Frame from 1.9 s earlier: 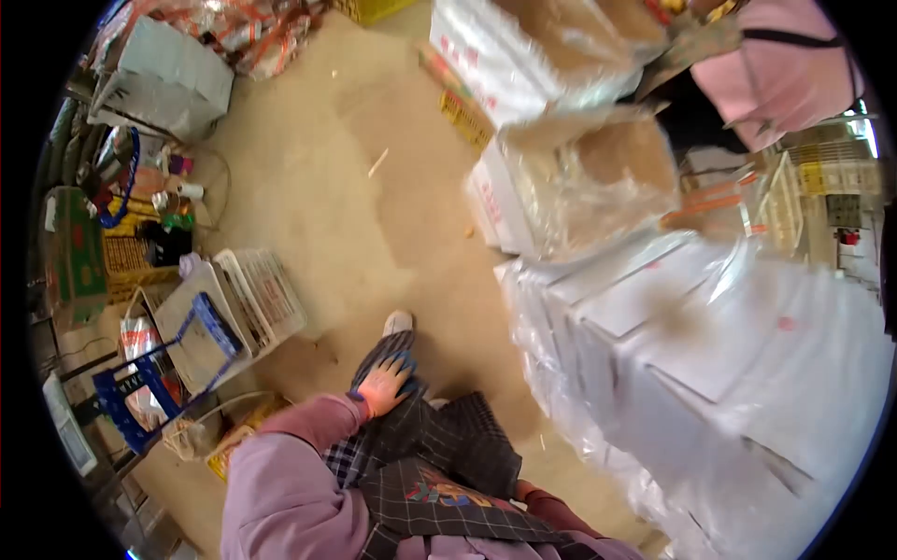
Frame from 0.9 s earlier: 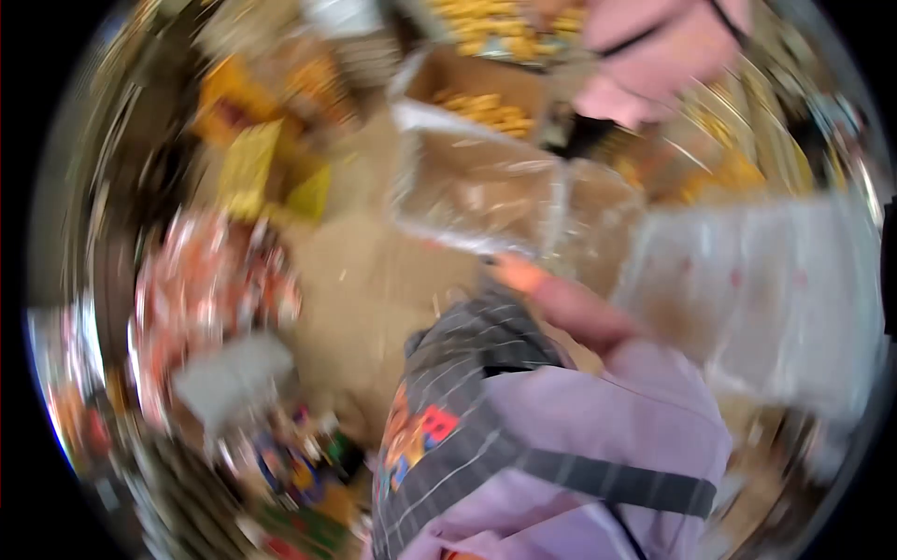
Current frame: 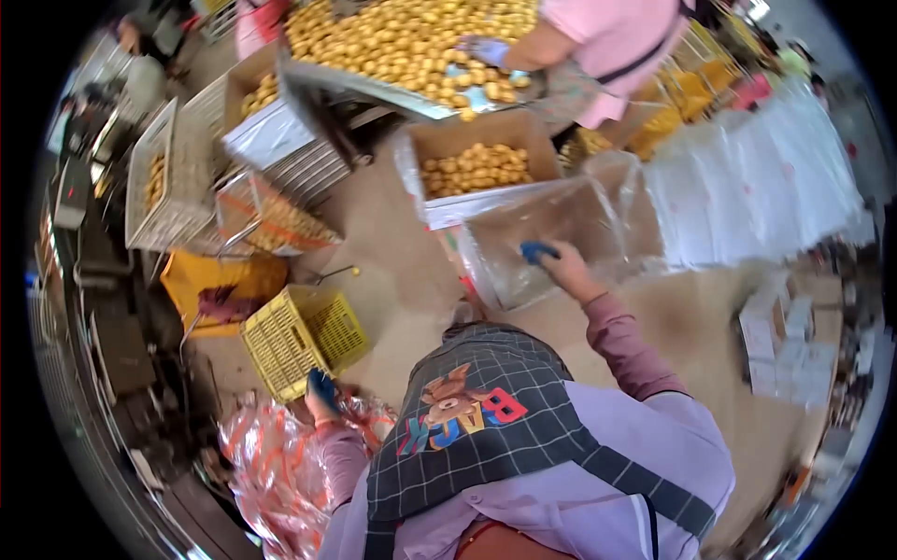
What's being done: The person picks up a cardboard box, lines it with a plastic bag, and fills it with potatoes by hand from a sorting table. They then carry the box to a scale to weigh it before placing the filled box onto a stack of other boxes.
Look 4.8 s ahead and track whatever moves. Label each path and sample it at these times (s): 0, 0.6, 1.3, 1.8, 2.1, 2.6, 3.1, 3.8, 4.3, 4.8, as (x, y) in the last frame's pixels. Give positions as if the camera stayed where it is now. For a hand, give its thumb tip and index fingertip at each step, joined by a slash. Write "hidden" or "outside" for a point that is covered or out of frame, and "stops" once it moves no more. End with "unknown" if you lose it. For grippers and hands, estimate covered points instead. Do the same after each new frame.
plastic-lined cardboard box of potatoes: (476, 167) (476, 167) (476, 167) (476, 167) (476, 167) (476, 167) (476, 167) (476, 167) (476, 167) (492, 179)
handful of yellow potatoes: hidden hidden (475, 142) hidden (733, 46) (475, 108) (426, 110) (450, 121) hidden hidden
left hand: (318, 375)/(319, 368) (309, 338)/(309, 345) (496, 91)/(494, 75) (500, 96)/(499, 72) (500, 93)/(497, 72) (471, 114)/(488, 97) (422, 118)/(440, 95) (427, 86)/(436, 59) (387, 78)/(392, 75) (417, 198)/(419, 201)
right hand: (535, 251)/(532, 241) (462, 109)/(452, 92) (484, 143)/(494, 139) (839, 82)/(842, 83) (650, 135)/(644, 131) (487, 117)/(478, 106) (432, 108)/(435, 102) (461, 117)/(457, 113) (504, 175)/(499, 170) (556, 170)/(569, 162)

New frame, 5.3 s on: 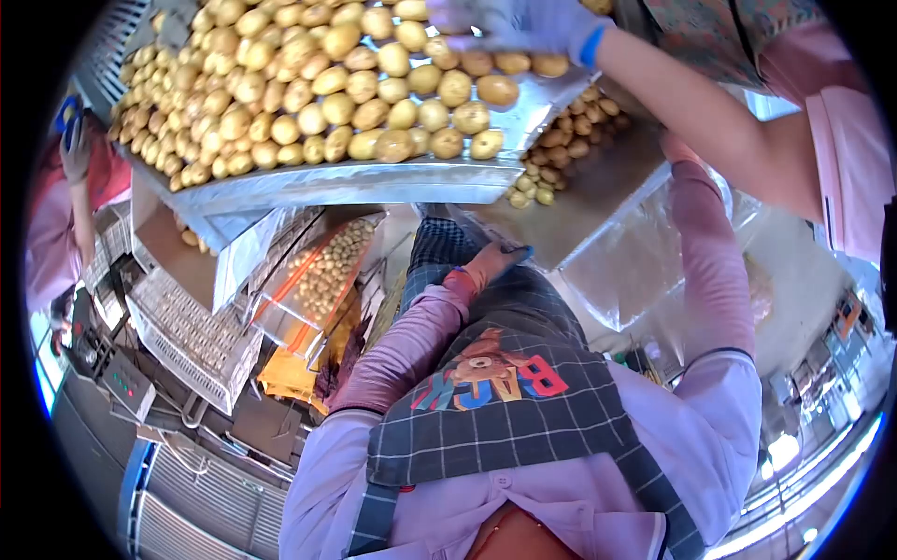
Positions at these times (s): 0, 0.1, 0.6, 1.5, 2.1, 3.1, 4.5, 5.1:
plastic-lined cardboard box of potatoes: (577, 175) (572, 173) (614, 165) stops
left hand: (520, 250)/(516, 243) (496, 256)/(496, 245) (343, 258)/(352, 242) (252, 267)/(259, 245) (189, 186)/(167, 170) (211, 159)/(188, 137) (176, 177)/(197, 150) (179, 168)/(187, 146)
right hand: (656, 111)/(660, 99) (655, 112)/(658, 100) (273, 321)/(240, 289) (145, 505)/(126, 496) (231, 238)/(206, 191) (287, 158)/(271, 123) (279, 156)/(260, 125) (295, 50)/(306, 38)

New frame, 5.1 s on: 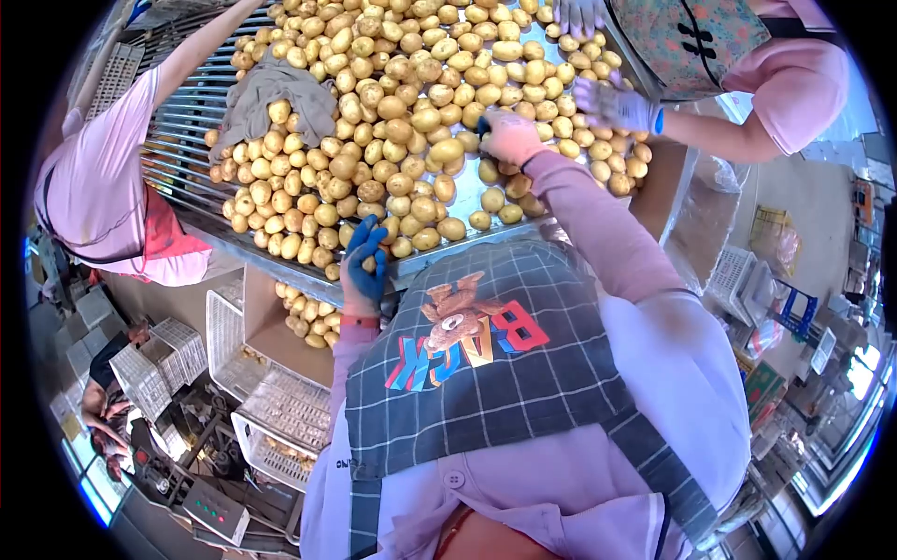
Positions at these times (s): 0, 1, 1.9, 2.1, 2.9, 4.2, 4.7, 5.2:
small yellow potato: (369, 262) hidden hidden hidden hidden (316, 248) (328, 358) hidden
left hand: (379, 242)/(380, 224) (342, 231)/(318, 218) (412, 214)/(398, 195) (316, 235)/(293, 222) (281, 235)/(264, 225) (320, 242)/(305, 229) (310, 362)/(307, 341) (420, 425)/(429, 422)
right hand: (478, 142)/(478, 134) (558, 167)/(555, 142) (426, 194)/(413, 168) (531, 188)/(519, 165) (484, 96)/(484, 82) (447, 162)/(437, 141) (506, 221)/(490, 193) (310, 252)/(297, 241)

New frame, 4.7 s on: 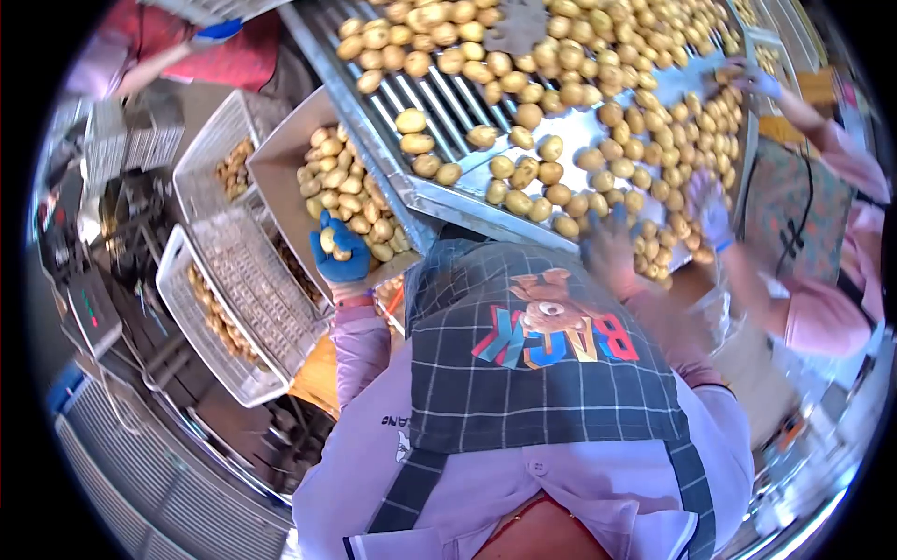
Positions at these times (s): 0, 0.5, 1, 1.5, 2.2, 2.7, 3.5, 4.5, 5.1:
blemished yellow potato: hidden hidden hidden hidden (486, 132) (279, 286) hidden hidden hidden
left hand: (313, 235)/(325, 212) (355, 353)/(361, 354) (382, 163)/(367, 145) (549, 106)/(553, 95) (468, 102)/(500, 119) (258, 283)/(265, 281) (543, 38)/(525, 8) (560, 199)/(565, 174) (559, 161)/(565, 150)
right hand: (588, 244)/(594, 213) (413, 134)/(406, 113) (576, 215)/(572, 187) (604, 214)/(618, 193) (601, 210)/(611, 191) (588, 175)/(598, 152) (607, 241)/(618, 219) (593, 216)/(605, 187) (634, 251)/(643, 240)

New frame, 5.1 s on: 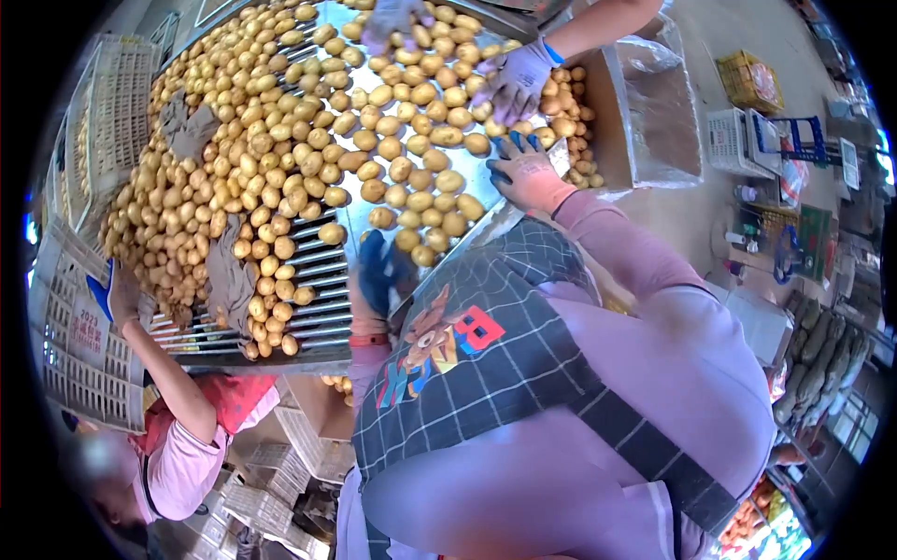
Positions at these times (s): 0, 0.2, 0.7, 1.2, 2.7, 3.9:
left hand: (369, 254)/(368, 236) (283, 244)/(260, 246) (326, 288)/(313, 278) (267, 300)/(239, 323) (427, 273)/(409, 253) (260, 166)/(231, 164)
right hand: (491, 186)/(488, 166) (452, 250)/(442, 235) (429, 245)/(410, 227) (433, 255)/(407, 249) (483, 242)/(459, 235) (485, 174)/(490, 159)

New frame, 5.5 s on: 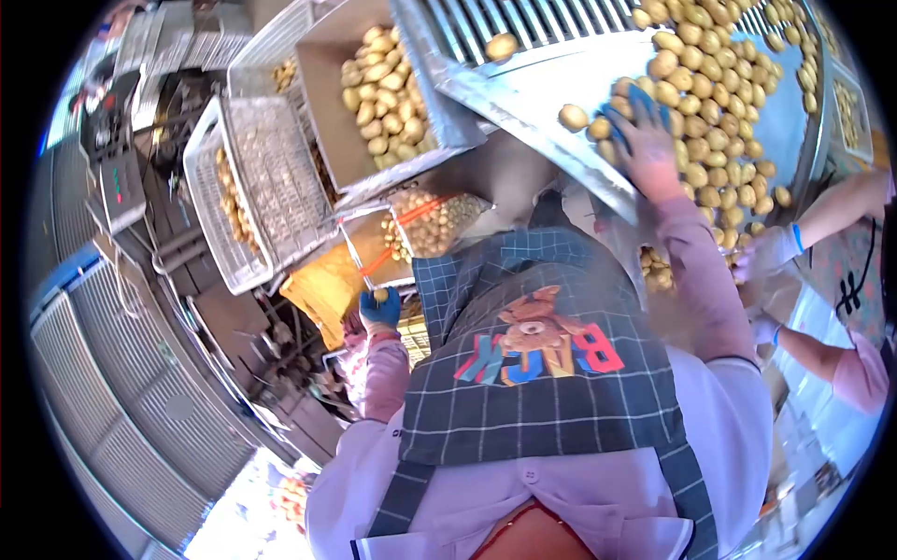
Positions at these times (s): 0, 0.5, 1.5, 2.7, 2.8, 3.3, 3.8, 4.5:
plastic-lined cardboard box of potatoes: (662, 273) (662, 273) (669, 271) (469, 391) (443, 388) (435, 371) (448, 359) (423, 393)
left hand: (377, 288)/(382, 293) (466, 302)/(468, 291) (612, 309)/(601, 304) (437, 419)/(443, 409) (438, 427)/(443, 416) (474, 419)/(478, 408) (479, 393)/(482, 381) (425, 451)/(421, 444)
right hand: (618, 135)/(612, 109) (659, 283)/(676, 260) (731, 293)/(736, 289) (501, 398)/(501, 388) (453, 395)/(454, 386) (412, 370)/(412, 365) (419, 369)/(417, 363) (433, 419)/(429, 420)

